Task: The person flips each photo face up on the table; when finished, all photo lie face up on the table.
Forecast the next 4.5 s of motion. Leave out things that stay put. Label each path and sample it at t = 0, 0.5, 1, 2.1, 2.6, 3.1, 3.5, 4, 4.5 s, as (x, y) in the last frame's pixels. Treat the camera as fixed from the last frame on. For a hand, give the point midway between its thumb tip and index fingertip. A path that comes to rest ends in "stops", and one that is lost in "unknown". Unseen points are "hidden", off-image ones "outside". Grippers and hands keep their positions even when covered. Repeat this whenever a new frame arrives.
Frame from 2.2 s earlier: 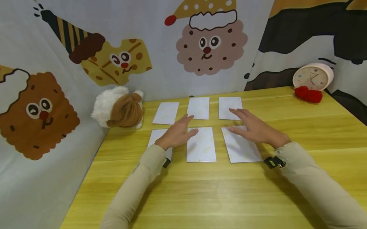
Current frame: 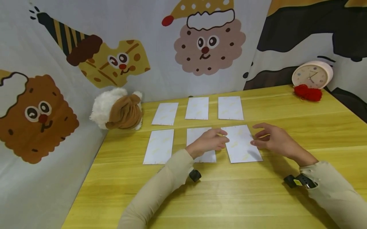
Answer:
photo of person in kimono: (241, 144) (241, 143) (242, 141) (241, 139) (239, 139) (232, 132) (230, 129) (235, 128) (232, 126)
left hand: (230, 137) (229, 144) (231, 146) (233, 137) (231, 135) (222, 129) (221, 126) (228, 126) (229, 120)
right hand: (253, 136) (252, 138) (251, 139) (248, 142) (249, 140) (246, 136) (241, 135) (232, 133) (228, 126)

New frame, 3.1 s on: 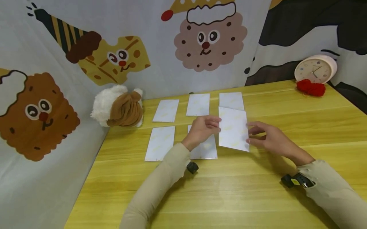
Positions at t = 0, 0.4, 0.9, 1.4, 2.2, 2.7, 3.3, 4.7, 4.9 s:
photo of person in kimono: (233, 129) (232, 126) (237, 125) (234, 123) (226, 123) (225, 124) (230, 121) (243, 126) (243, 131)
left hand: (223, 126) (223, 123) (229, 122) (230, 117) (234, 119) (234, 121) (225, 122) (227, 126) (228, 130)
right hand: (248, 133) (243, 132) (233, 130) (230, 123) (236, 121) (235, 121) (242, 119) (259, 123) (257, 128)

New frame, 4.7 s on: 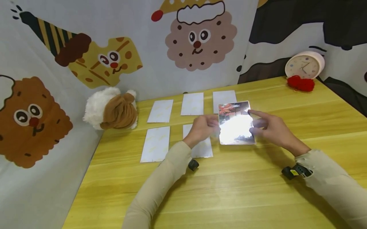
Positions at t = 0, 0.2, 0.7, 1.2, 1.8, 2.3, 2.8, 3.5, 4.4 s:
photo of person in kimono: (236, 123) (236, 128) (236, 133) stops
photo of woman in suit: (198, 142) (198, 142) (198, 142) (198, 142) (198, 142) (198, 142) (198, 142) (199, 139) (200, 134)
left hand: (221, 124) (222, 128) (224, 134) (221, 137) (221, 134) (187, 130) (181, 136) (184, 136) (188, 126)
right hand: (251, 120) (250, 125) (248, 128) (247, 129) (245, 129) (238, 130) (215, 137) (211, 142) (193, 132)

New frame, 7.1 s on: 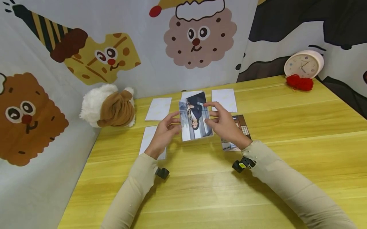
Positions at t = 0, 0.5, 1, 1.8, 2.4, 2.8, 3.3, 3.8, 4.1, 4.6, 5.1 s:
photo of woman in suit: (196, 117) (194, 118) (192, 121) (191, 126) (192, 120) (194, 111) (193, 110) (192, 111) (191, 118) (193, 125) (194, 120)
left hand: (182, 118) (183, 120) (181, 119) (180, 121) (178, 119) (180, 120) (178, 116) (174, 113) (175, 111) (178, 110) (176, 105)
right hand: (205, 112) (205, 116) (207, 114) (207, 111) (212, 108) (215, 103) (213, 107) (213, 106) (215, 104) (210, 118) (211, 118)

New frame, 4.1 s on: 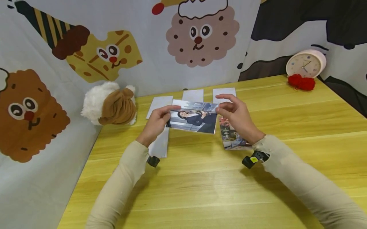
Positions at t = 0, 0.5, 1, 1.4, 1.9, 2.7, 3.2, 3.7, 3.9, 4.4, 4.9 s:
photo of woman in suit: (193, 116) (194, 123) (195, 119) (198, 104) (195, 109) (196, 123) (196, 131) stops
left hand: (177, 109) (180, 109) (178, 103) (179, 107) (183, 114) (182, 125) (183, 134) (184, 137) (184, 137) (186, 136) (167, 129)
right hand: (217, 103) (212, 116) (212, 117) (214, 111) (209, 116) (211, 121) (210, 130) (209, 133) (208, 134) (209, 135) (202, 133)

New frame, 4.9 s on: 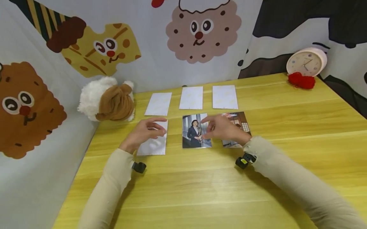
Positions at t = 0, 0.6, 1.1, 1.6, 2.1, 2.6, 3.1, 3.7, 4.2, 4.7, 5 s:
white-backed photo: (153, 138) (153, 138) (153, 138) (154, 139) (153, 137) (152, 137) (151, 133) (155, 128) stops
left hand: (167, 126) (133, 135) (139, 136) (139, 135) (140, 133) (141, 135) (138, 131) (140, 128) (141, 124) stops
right hand: (202, 131) (172, 139) (167, 143) (166, 143) (165, 142) (165, 142) (165, 130) (167, 128) (172, 126) stops

